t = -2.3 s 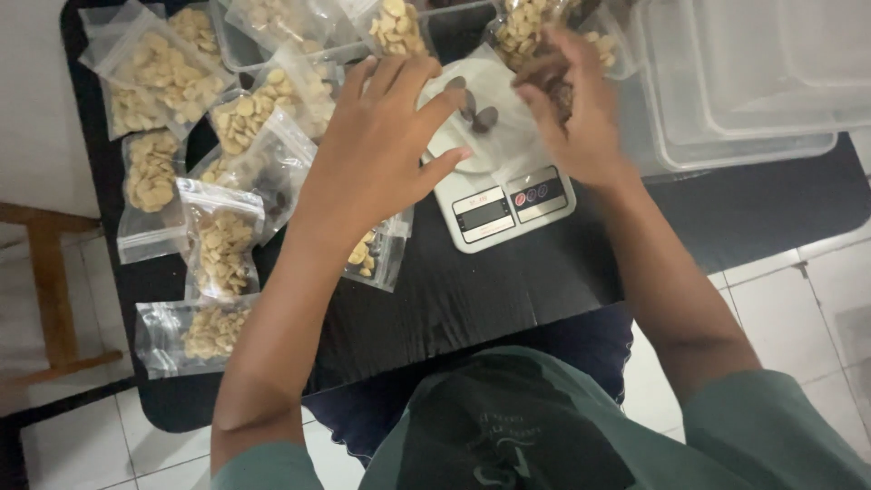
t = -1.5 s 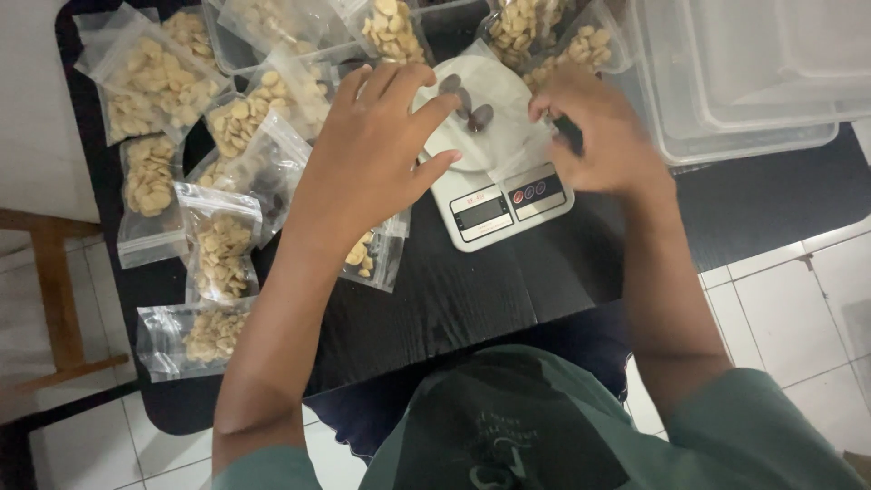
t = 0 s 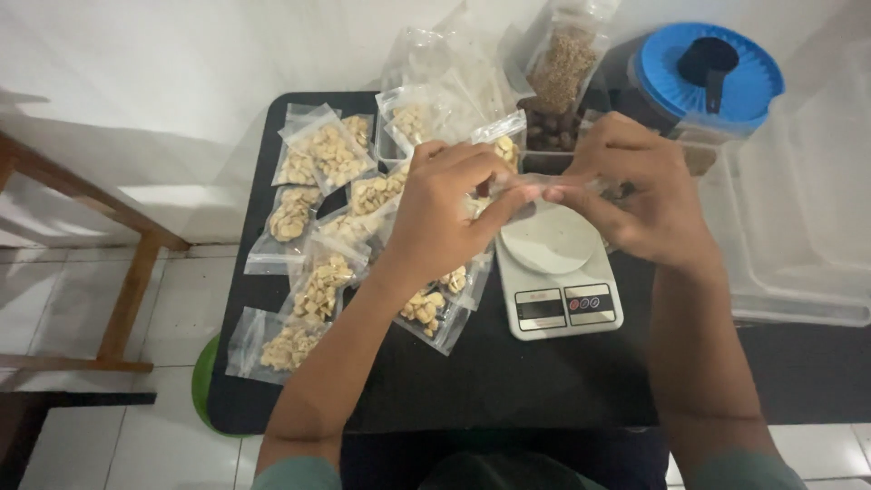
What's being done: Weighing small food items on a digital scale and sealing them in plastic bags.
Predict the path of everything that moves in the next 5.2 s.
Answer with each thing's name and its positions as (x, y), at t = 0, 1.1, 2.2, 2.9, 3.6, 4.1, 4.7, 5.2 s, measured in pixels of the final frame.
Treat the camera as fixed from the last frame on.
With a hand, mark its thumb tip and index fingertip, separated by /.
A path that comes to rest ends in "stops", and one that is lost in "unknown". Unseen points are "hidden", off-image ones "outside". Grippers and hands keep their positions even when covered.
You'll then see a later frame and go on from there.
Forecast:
clear zip bag with a few dark dates: (524, 207) (404, 209) (425, 175) (409, 167) stops
clear plastic zip bag: hidden hidden hidden (449, 90) (497, 151) (507, 204) (509, 159) (506, 156)
left hand: (532, 192)/(507, 197) (419, 157)/(386, 97) (435, 197)/(434, 156) (420, 183)/(415, 145) (532, 233)/(526, 115) (553, 273)/(556, 168) (553, 220)/(515, 197) (524, 231)/(519, 227)
right hand: (545, 190)/(550, 191) (572, 158)/(542, 118) (522, 147)/(523, 131) (470, 90)/(474, 85) (538, 175)/(545, 190) (543, 212)/(547, 228) (532, 204)/(534, 218) (529, 216)/(537, 231)

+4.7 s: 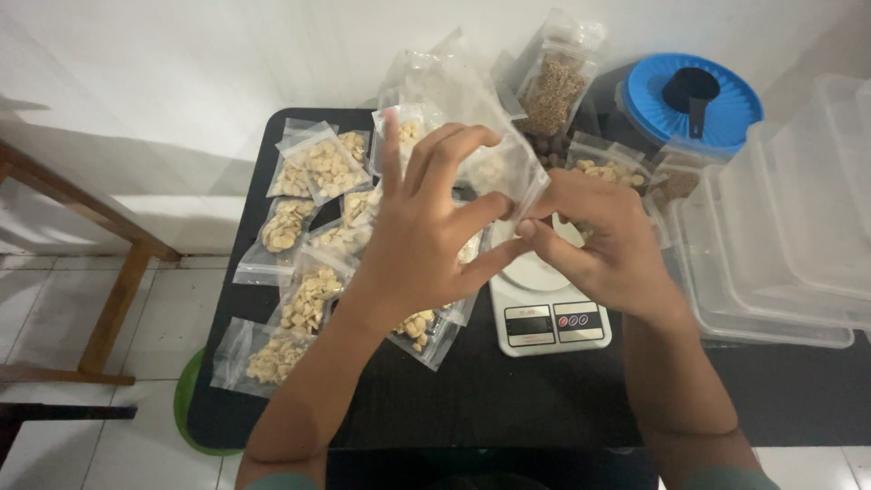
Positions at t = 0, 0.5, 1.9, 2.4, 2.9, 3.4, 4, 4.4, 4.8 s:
clear plastic zip bag: (497, 177) (494, 173) (473, 183) (456, 185) (451, 182) (512, 225) (498, 229) (490, 243) (486, 237)
left hand: (538, 237)/(503, 214) (511, 247)/(506, 243) (509, 228)/(507, 233) (518, 245)/(486, 266) (507, 241)/(476, 267) (565, 287)/(547, 162) (538, 275)/(537, 162) (535, 286)/(547, 190) (518, 266)/(548, 182)
right hand: (519, 220)/(521, 235) (516, 232)/(524, 247) (513, 225)/(528, 245) (491, 246)/(515, 252) (490, 229)/(512, 252) (539, 192)/(543, 243) (530, 200)/(532, 203) (519, 214)/(526, 218) (534, 204)/(531, 217)

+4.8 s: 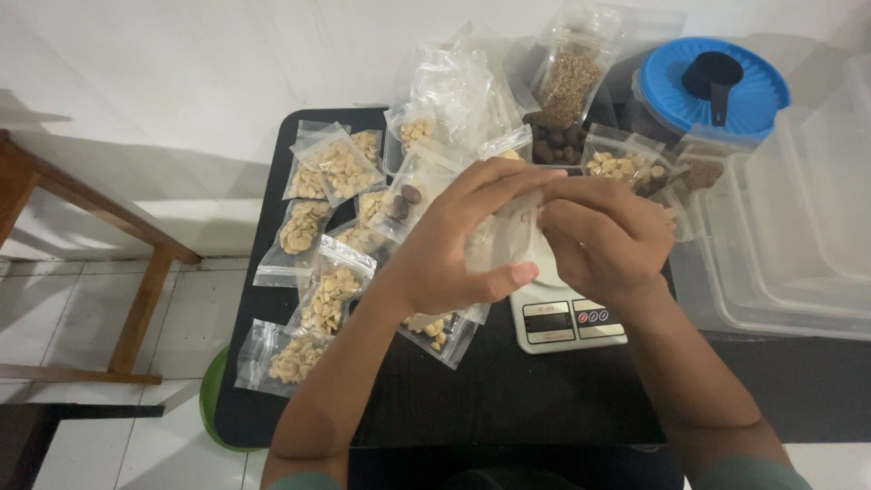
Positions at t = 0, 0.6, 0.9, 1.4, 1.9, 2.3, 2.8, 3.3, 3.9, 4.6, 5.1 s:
clear plastic zip bag: (501, 234) (492, 265) (500, 306) (476, 352) (464, 329) (464, 328) (417, 297) (486, 182) (519, 142) (512, 170) (522, 178)
left hand: (535, 264)/(563, 176) (505, 259)/(543, 176) (538, 247)/(513, 234) (476, 262)/(476, 259) (468, 182)/(482, 232) (470, 195)/(488, 250) (411, 175)/(458, 235) (360, 129)/(395, 149) (511, 199)/(495, 218) (515, 192)/(509, 212) (518, 206)/(516, 231)
right hand: (550, 199)/(546, 213) (545, 221)/(549, 223) (525, 257)/(517, 253) (484, 271)/(481, 251) (484, 232)/(474, 226) (483, 274)/(470, 269) (472, 246)/(475, 189) (571, 169)/(573, 175) (498, 226)/(505, 215) (503, 221)/(515, 227) (511, 220)/(517, 232)

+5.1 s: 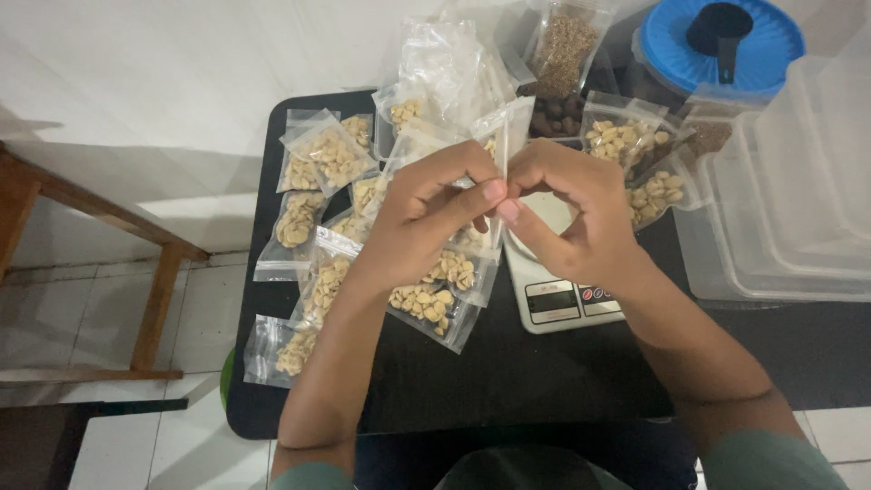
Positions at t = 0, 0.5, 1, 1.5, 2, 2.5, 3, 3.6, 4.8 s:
clear plastic zip bag: (508, 152) (511, 150) (513, 158) (511, 154) (525, 140) (500, 164) (499, 178) (493, 192) (495, 230)
left hand: (503, 182)/(504, 209) (514, 195)/(514, 221) (515, 198)/(513, 221) (517, 199)/(510, 224) (521, 187)/(504, 217) (489, 198)/(461, 233) (551, 249)/(514, 110) (535, 251)/(521, 118) (541, 267)/(559, 161)
right hand: (499, 198)/(508, 210) (503, 211)/(510, 219) (508, 204)/(515, 219) (505, 210)/(517, 217) (502, 194)/(514, 215) (518, 183)/(524, 208) (523, 180)/(547, 212) (520, 185)/(525, 180) (515, 264)/(531, 267)

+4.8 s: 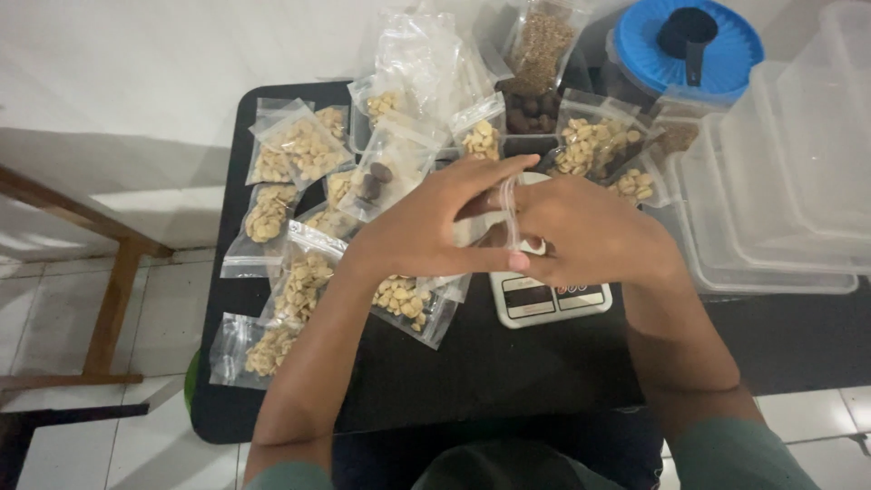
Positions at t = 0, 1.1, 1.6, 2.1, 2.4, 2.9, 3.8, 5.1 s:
clear plastic zip bag: (476, 225) (500, 122) (497, 126) (491, 125) (492, 123) (484, 119) (515, 132) (501, 124)
handful of dark dates: hidden hidden hidden hidden hidden (507, 95) (571, 87) (544, 88)
left hand: (523, 261)/(540, 156) (546, 160)/(518, 70) (540, 154)/(504, 79) (538, 149)/(497, 76) (537, 148)/(496, 74) (528, 141)/(486, 73) (561, 166)/(533, 79) (548, 144)/(502, 64)
right hand: (497, 258)/(511, 261) (526, 97)/(531, 109) (509, 116)/(490, 87) (504, 109)/(491, 97) (496, 109)/(494, 106) (491, 89)/(509, 105) (602, 21)/(565, 60) (526, 49)/(525, 73)

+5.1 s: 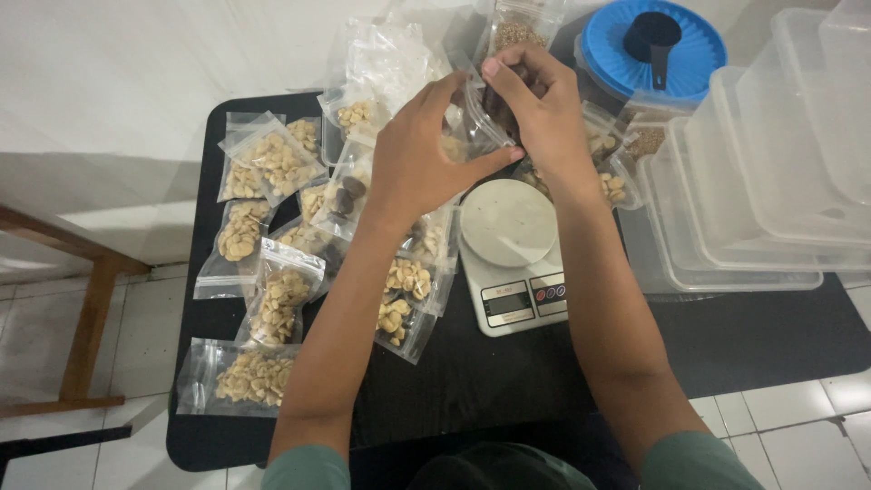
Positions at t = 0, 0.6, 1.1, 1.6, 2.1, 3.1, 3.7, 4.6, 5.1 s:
clear plastic zip bag: (470, 133) (474, 138) (455, 150) (453, 171) (453, 162) (474, 157) (483, 174) (516, 156) (519, 207)
handful of dark dates: (509, 98) (533, 84) (552, 80) (534, 108) (527, 150) (591, 111) (581, 129) (621, 144) (581, 173)
left hand: (516, 153)/(468, 74) (524, 161)/(475, 76) (426, 87)/(519, 98) (477, 127)/(509, 135) (469, 112)/(520, 109) (469, 110)/(478, 122) (494, 124)/(493, 133) (501, 193)/(494, 158) (517, 203)/(482, 175)
right hand: (488, 60)/(489, 83) (508, 56)/(506, 73) (512, 56)/(515, 79) (465, 102)/(480, 97) (467, 164)/(471, 151) (524, 109)/(533, 122) (509, 129)/(514, 136) (566, 133)/(584, 162) (559, 173)/(568, 163)

